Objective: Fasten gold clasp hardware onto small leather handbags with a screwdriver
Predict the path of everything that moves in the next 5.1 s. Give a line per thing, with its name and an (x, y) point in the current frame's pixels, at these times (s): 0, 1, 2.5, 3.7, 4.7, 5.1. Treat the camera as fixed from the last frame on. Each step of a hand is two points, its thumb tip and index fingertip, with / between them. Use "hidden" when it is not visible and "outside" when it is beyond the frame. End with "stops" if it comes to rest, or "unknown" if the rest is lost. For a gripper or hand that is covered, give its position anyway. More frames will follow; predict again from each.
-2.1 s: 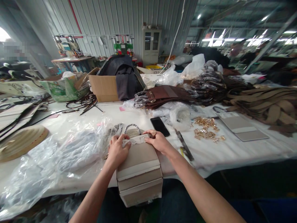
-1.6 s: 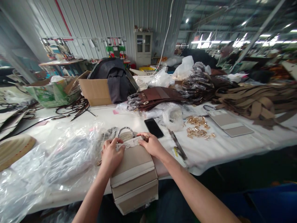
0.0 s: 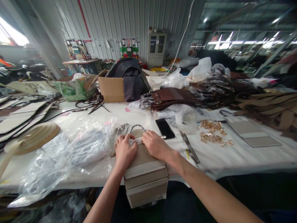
beige leather handbag with loop handle: (145, 169) (146, 163) (144, 166) (140, 160) (145, 166) (145, 166)
small gold clasp plate: hidden hidden hidden hidden (154, 137) (139, 141)
right hand: (145, 141)/(144, 143) (147, 148)/(148, 148) (154, 146)/(154, 141) (182, 118)/(184, 120) (157, 136)/(154, 137) (142, 140)/(138, 141)

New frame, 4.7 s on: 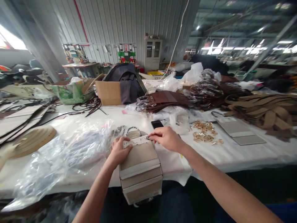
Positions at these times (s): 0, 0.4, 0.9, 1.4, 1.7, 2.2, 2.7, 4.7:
beige leather handbag with loop handle: (140, 166) (140, 167) (141, 167) (140, 166) (136, 167) (136, 171) (139, 167) (138, 167)
small gold clasp plate: (148, 138) (135, 142) (134, 142) (136, 141) (137, 148) (139, 148) (137, 146) (136, 147)
left hand: (130, 146)/(129, 142) (130, 146)/(129, 140) (130, 146)/(130, 142) (130, 143)/(126, 136) (132, 145)/(124, 146) (135, 148)/(135, 146) (134, 151)/(137, 147) unknown
right hand: (151, 137)/(148, 138) (137, 141)/(134, 142) (136, 143)/(133, 143) (139, 139)/(136, 140) (143, 151)/(137, 151) (144, 154)/(137, 154) (143, 145)/(140, 146) (140, 145)/(133, 147)

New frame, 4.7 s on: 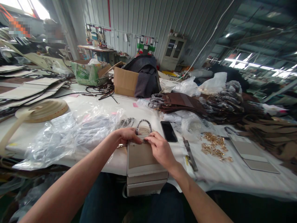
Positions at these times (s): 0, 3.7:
dark-handled screwdriver: (189, 152) (185, 141)
right hand: (150, 140)/(143, 140) (179, 129)/(179, 147)

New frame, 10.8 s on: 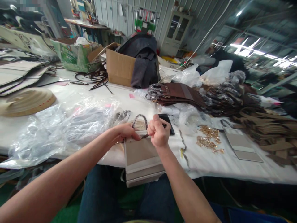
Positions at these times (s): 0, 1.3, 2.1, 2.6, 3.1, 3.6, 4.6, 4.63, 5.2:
dark-handled screwdriver: (152, 132) (150, 133) (152, 128) (145, 132) (156, 136) (147, 135) (143, 138) (144, 137) (142, 130)
right hand: (156, 115)/(158, 132) (152, 107)/(158, 123) (154, 100)/(160, 116) (149, 107)/(155, 124) (163, 116)/(163, 133) (148, 106)/(153, 122) (147, 120)/(150, 136) (147, 119)/(150, 134) (140, 100)/(149, 115)

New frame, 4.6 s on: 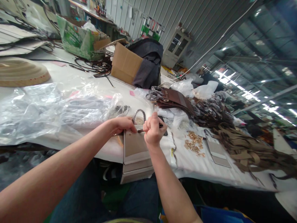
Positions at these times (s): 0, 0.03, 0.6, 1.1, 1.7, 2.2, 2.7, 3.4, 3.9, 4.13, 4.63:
beige leather handbag with loop handle: (137, 154) (138, 154) (141, 154) (137, 153) (141, 154) (141, 149) (142, 155) (145, 152) (141, 155) (141, 160) (136, 155)
dark-handled screwdriver: (148, 129) (149, 128) (145, 123) (150, 130) (157, 129) (178, 129) (176, 140) (183, 144) (193, 149) (193, 149) hidden
small gold clasp plate: hidden hidden hidden hidden hidden (143, 133) (144, 133) (146, 135) (144, 147) (141, 150) (140, 127)
left hand: (137, 134)/(138, 130) (137, 134)/(138, 130) (137, 135)/(139, 131) (137, 136)/(138, 132) (140, 136)/(141, 132) (144, 135)/(140, 133) (146, 135)/(141, 134) (145, 138)/(145, 136) (137, 151)/(144, 147) (132, 150)/(132, 148) (133, 122)/(130, 124)
right hand: (155, 113)/(152, 129) (155, 112)/(152, 128) (148, 95)/(152, 111) (156, 115)/(152, 130) (165, 109)/(160, 125) (170, 122)/(172, 129) (169, 136)/(172, 137) (156, 136)/(152, 125) (158, 148)/(153, 142) (156, 153)/(152, 145) (150, 130)/(149, 124)

